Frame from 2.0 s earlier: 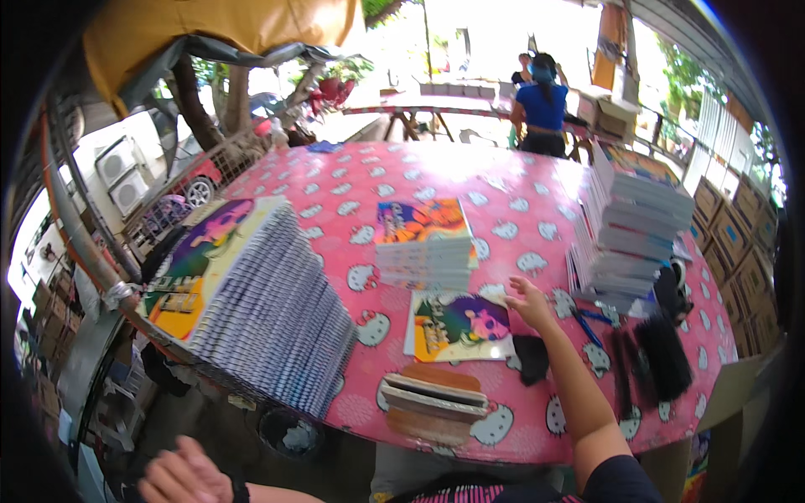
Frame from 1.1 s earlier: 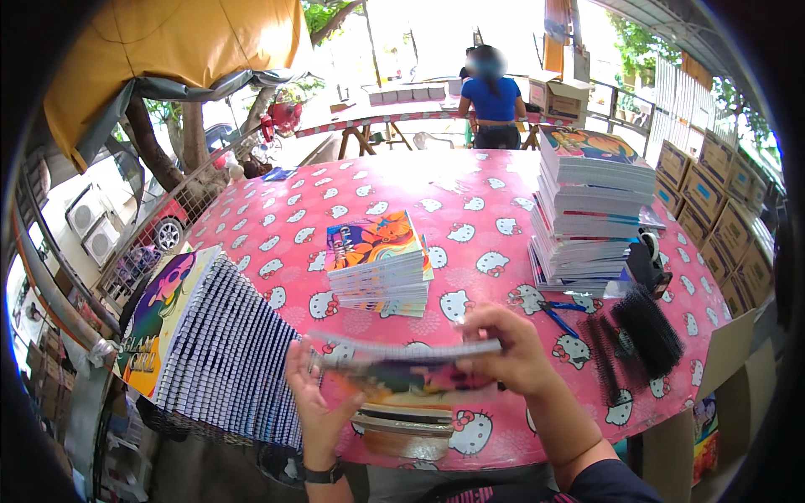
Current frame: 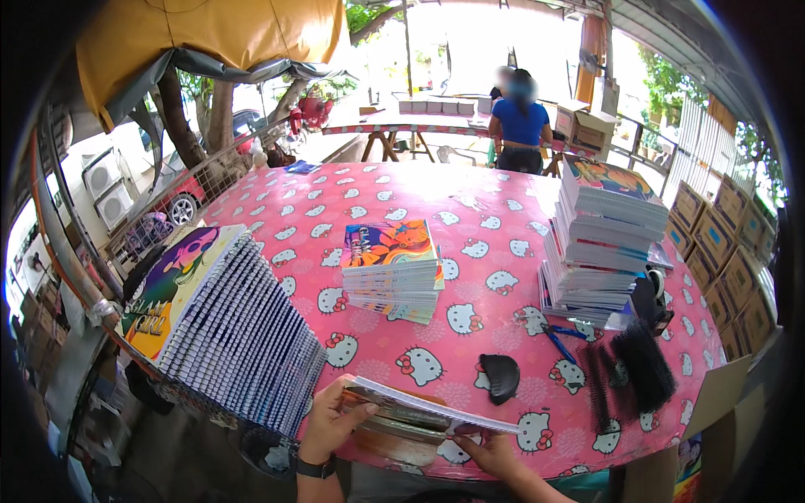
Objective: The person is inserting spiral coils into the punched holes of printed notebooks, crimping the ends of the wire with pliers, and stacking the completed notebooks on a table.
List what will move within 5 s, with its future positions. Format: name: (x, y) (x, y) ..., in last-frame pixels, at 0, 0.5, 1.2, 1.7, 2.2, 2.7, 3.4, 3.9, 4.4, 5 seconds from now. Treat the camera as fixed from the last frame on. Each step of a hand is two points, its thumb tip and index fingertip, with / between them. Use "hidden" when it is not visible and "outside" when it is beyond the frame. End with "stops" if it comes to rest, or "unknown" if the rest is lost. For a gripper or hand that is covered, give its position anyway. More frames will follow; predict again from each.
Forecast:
green and purple Glam Girl notebook: (425, 412) (383, 416) (382, 408) (375, 407) (393, 399) (398, 394) (396, 397) (399, 394) stops
black spiral coil: hidden hidden hidden (623, 375) (500, 413) (499, 424) (500, 429) (519, 421) (480, 423) (470, 417)
black rubber pad: (499, 376) (499, 376) (499, 376) (499, 376) (499, 376) (499, 376) (482, 380) (480, 381) (472, 383) (451, 398)
left hand: (374, 409)/(366, 387) (330, 387)/(338, 391) (322, 368)/(335, 359) (298, 368)/(301, 344) (474, 420)/(460, 402) (471, 419)/(463, 398) (470, 426)/(463, 415) (468, 419)/(457, 402) (439, 418)/(433, 391) (415, 407)/(406, 371)
right hand: (452, 442)/(453, 421) (439, 426)/(437, 406) (588, 385)/(601, 369) (624, 360)/(629, 348) (497, 418)/(488, 403) (493, 432)/(485, 413) (487, 407)/(485, 372) (480, 398)/(472, 377) (474, 398)/(467, 380) (458, 404)/(438, 388)

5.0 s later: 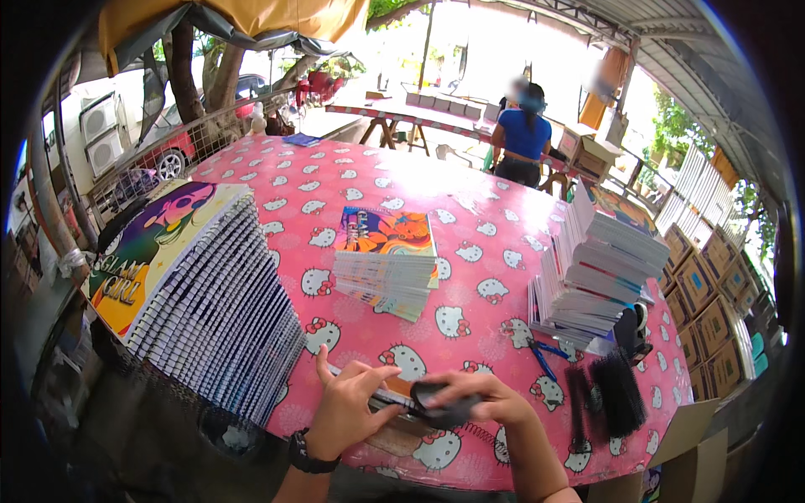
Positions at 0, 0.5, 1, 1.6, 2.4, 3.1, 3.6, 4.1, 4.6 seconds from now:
green and purple Glam Girl notebook: (387, 397) (376, 393) (403, 388) (406, 394) (434, 413) (455, 414) (459, 393) (162, 211) (166, 235)
black spiral coil: (460, 425) (450, 423) (435, 400) (418, 406) hidden hidden (440, 372) (129, 140) hidden
black rubber pad: (443, 404) (421, 390) (401, 364) (402, 359) hidden hidden hidden (412, 368) (412, 368)
left hand: (401, 409)/(397, 371) (365, 394)/(323, 336) (344, 372)/(336, 347) (345, 373)/(342, 352) (418, 375)/(419, 358) (445, 396)/(440, 386) (410, 399)/(366, 340) (73, 247)/(70, 236) (78, 252)/(95, 233)
right hand: (451, 411)/(429, 391) (438, 401)/(409, 387) (409, 379)/(397, 362) (418, 368)/(395, 358) (436, 395)/(440, 357) (462, 386)/(467, 358) (505, 378)/(522, 353) (234, 156)/(246, 148) (253, 169)/(255, 156)

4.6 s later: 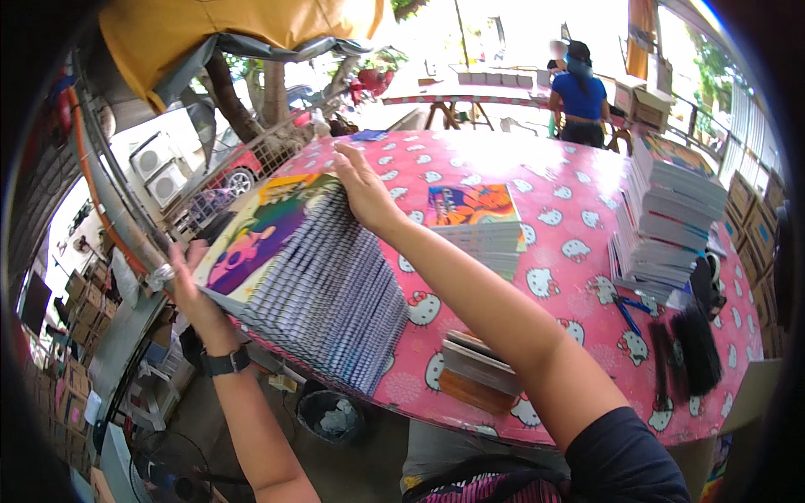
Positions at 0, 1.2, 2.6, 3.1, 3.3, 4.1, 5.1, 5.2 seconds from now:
green and purple Glam Girl notebook: (262, 235) (246, 224) stops
stack of unbound orange notebooks: hidden (465, 229) (560, 266) (559, 299) (557, 298) hidden (563, 292) (563, 292)
orange Glam Girl notebook: (472, 205) (472, 205) (566, 261) (565, 288) (562, 288) (574, 298) (511, 367) (512, 366)
left hand: (175, 261)/(189, 244) (406, 240)/(398, 242) (525, 291)/(512, 262) (530, 293)/(507, 297) (525, 290)/(495, 297) (515, 304)/(508, 289) (441, 337)/(442, 324) (439, 338)/(442, 326)
right hand: (340, 163)/(337, 153) (527, 291)/(527, 276) (593, 299)/(594, 286) (590, 312)/(592, 311) (598, 305)/(600, 318) (624, 333)/(626, 326) (587, 369)/(581, 347) (602, 354)/(599, 341)

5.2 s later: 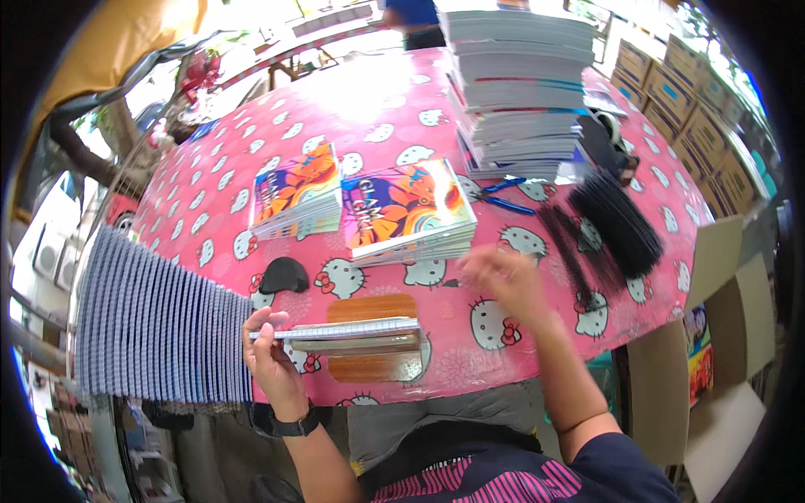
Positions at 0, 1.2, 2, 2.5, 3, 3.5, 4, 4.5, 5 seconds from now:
black rubber pad: (283, 275) (283, 275) (283, 275) (283, 275) (283, 275) (376, 272) (485, 320) (483, 286) (410, 339)
orange Glam Girl notebook: (342, 332) (327, 340) (300, 345) (301, 344) (306, 344) (310, 340) (307, 342) (297, 343) (298, 345)
black spiral coil: hidden (493, 265) (437, 324) (435, 339) (441, 347) (448, 355) (480, 323) (452, 350) (394, 350)
left hand: (261, 325)/(265, 308) (254, 320)/(271, 324) (384, 345)/(382, 334) (397, 347)/(391, 331) (419, 357)/(409, 341) (418, 350)/(407, 338) (413, 349)/(400, 334) (406, 355)/(393, 330) (381, 353)/(356, 318)
right hand: (472, 275)/(467, 257) (485, 272)/(471, 253) (439, 331)/(425, 321) (436, 344)/(417, 323) (341, 273)/(311, 267) (402, 285)/(383, 256) (481, 327)/(490, 293) (481, 306)/(478, 273) (426, 321)/(395, 316)

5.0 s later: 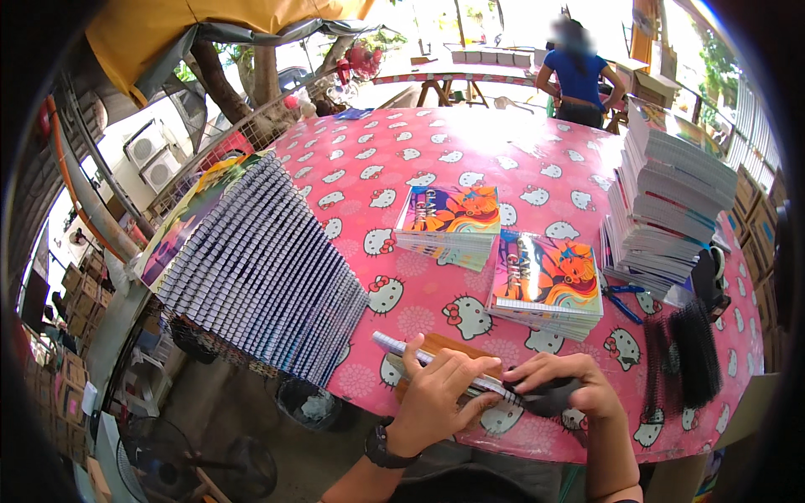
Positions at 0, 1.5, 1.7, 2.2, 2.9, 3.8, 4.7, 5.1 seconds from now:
black rubber pad: (551, 396) (497, 343) (498, 374) (470, 349) (441, 345) (586, 357) stops
orange Glam Girl notebook: (443, 367) (458, 374) (456, 375) (463, 377) (469, 376) (498, 398) (476, 378) (409, 358)
black spiral coil: (522, 401) (509, 383) (515, 394) (512, 389) (484, 378) (546, 410) (471, 365) (382, 313)
left hand: (499, 399)/(498, 362) (439, 367)/(375, 320) (436, 365)/(381, 326) (398, 350)/(389, 326) (395, 348)/(394, 328) (517, 409)/(517, 394) (422, 406)/(363, 333) (339, 385)/(328, 352)
right hand: (571, 385)/(526, 372) (495, 362)/(494, 341) (501, 368)/(492, 349) (481, 362)/(471, 350) (446, 343)/(443, 334) (515, 428)/(525, 392) (478, 411)/(465, 379) (403, 375)/(362, 293)

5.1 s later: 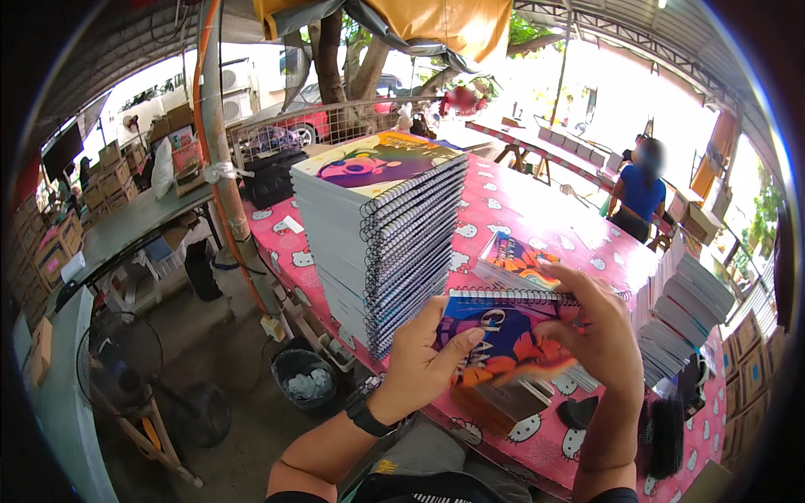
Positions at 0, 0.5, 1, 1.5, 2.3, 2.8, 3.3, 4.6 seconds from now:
orange Glam Girl notebook: (513, 337) (542, 353) (515, 343) (515, 343) (515, 343) (515, 343) (515, 343) (386, 288)
black spiral coil: (516, 297) (527, 297) (503, 319) hidden hidden hidden hidden hidden
tall stack of spiral-bound notebooks: (380, 236) (380, 236) (380, 236) (407, 238) (369, 207) (346, 202) (335, 204) (323, 198)
left hand: (483, 333)/(477, 309) (477, 353)/(478, 335) (388, 361)/(341, 334) (400, 362)/(352, 332) (371, 327)/(329, 301) (347, 300)/(307, 277) (344, 293)/(309, 272) (412, 315)/(386, 279)
right hand: (539, 332)/(547, 270) (591, 321)/(594, 291) (521, 301)/(519, 265) (463, 313)/(461, 299) (424, 289)/(418, 275) (397, 264)/(392, 249) (412, 264)/(405, 236) (568, 379)/(564, 356)

